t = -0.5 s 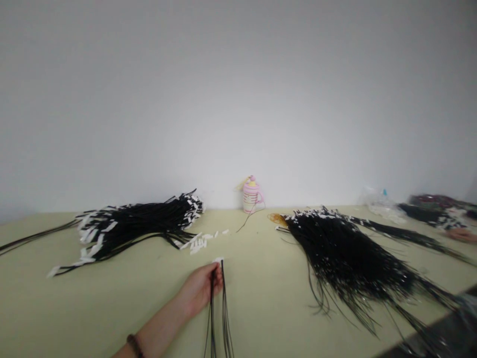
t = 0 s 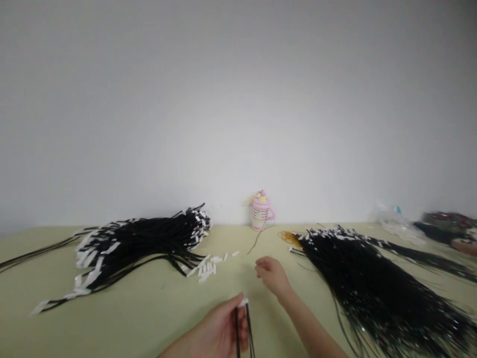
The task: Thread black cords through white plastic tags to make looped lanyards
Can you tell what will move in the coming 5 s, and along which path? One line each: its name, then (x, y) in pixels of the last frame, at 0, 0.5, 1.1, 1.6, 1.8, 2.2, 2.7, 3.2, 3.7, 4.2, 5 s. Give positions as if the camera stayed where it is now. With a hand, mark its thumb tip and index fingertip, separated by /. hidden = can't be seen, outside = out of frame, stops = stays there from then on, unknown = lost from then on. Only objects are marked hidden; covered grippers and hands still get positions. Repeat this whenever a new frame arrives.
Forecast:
black cord bundle with white ends: (243, 330) outside outside outside outside outside outside outside outside outside outside
white plastic tag: (236, 254) (236, 254) (296, 344) (299, 348) (302, 347) (299, 356) (297, 353) (297, 356) (297, 354) outside (293, 353)
right hand: (249, 272)/(248, 270) (232, 261)/(233, 259) (296, 337)/(288, 338) (303, 338)/(295, 342) (305, 339)/(299, 343) (298, 350)/(291, 339) (297, 355)/(298, 348) outside/(298, 349) outside/(298, 350) outside/(295, 357) outside

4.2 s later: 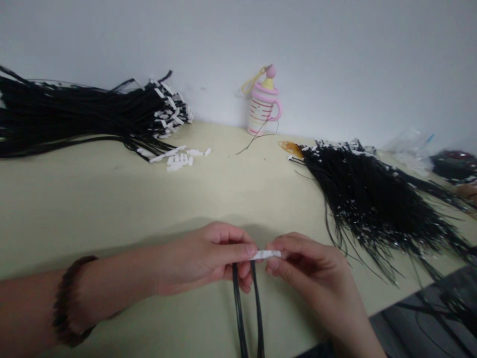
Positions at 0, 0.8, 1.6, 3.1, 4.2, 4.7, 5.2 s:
black cord bundle with white ends: (248, 304) (247, 301) (246, 306) (241, 304) (241, 305) (240, 297) (241, 298)
white plastic tag: (268, 255) (266, 245) (269, 252) (265, 247) (265, 245) (258, 232) (257, 230)
left hand: (262, 253)/(259, 264) (260, 243)/(257, 256) (261, 247)/(253, 266) (259, 244)/(250, 262) (258, 243)/(250, 261) (251, 231)/(248, 244) (252, 230)/(244, 243)
right hand: (267, 263)/(268, 252) (252, 258)/(242, 277) (248, 266)/(244, 282) (246, 264)/(241, 275) (251, 283)/(253, 276) unknown

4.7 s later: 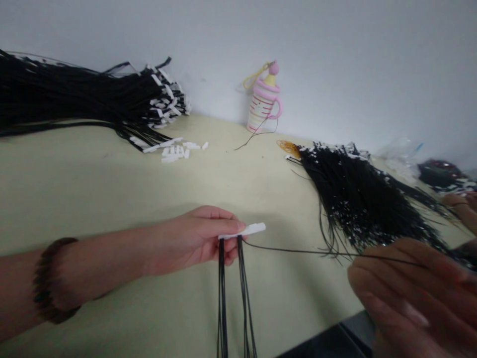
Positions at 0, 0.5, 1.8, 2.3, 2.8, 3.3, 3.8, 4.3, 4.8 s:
black cord bundle with white ends: (233, 293) (234, 295) (232, 292) (232, 293) (231, 293) (229, 295) (219, 279) (221, 292) (226, 292)
white plastic tag: (254, 229) (254, 227) (253, 226) (255, 229) (253, 229) (253, 235) (258, 205) (251, 233) (251, 231)
left hand: (247, 228)/(244, 241) (249, 226)/(240, 240) (248, 227)/(244, 240) (249, 228)/(243, 243) (249, 229)/(241, 244) (250, 232)/(243, 246) (246, 205)/(221, 231) (247, 231)/(235, 246) (247, 231)/(236, 246)

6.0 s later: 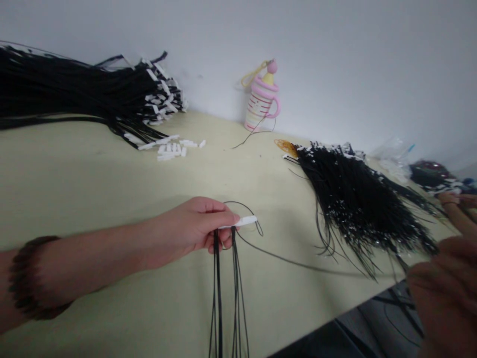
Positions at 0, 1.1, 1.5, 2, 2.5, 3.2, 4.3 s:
white plastic tag: (247, 220) (246, 220) (246, 222) (247, 228) stops
right hand: outside/(459, 256) (269, 251)/(267, 268) (269, 251)/(268, 269) (263, 254)/(260, 268) (263, 254)/(260, 272) stops

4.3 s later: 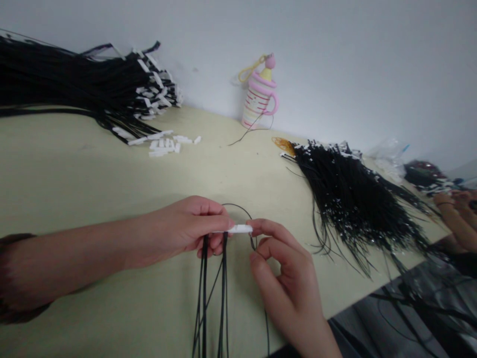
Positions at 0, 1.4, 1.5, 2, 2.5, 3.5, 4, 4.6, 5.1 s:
black cord bundle with white ends: (215, 291) (212, 280) (204, 272) (207, 293) (215, 291) (216, 291) stops
white plastic tag: (241, 229) (239, 207) (239, 195) (248, 240) (246, 222) (245, 222) (245, 220) (244, 219) (242, 216)
left hand: (238, 226)/(227, 241) (235, 205)/(215, 223) (234, 195)/(204, 216) (244, 238)/(227, 254) (240, 220)/(228, 238) (240, 223)/(227, 239) (241, 219)/(227, 238) (240, 217)/(224, 236) (237, 216)/(224, 232)
right hand: (258, 257)/(257, 277) (257, 254)/(252, 255) (258, 254)/(251, 258) (288, 231)/(288, 208) (231, 261)/(226, 285) (227, 267)/(223, 284) (231, 266)/(231, 275) outside (264, 253)/(260, 269)

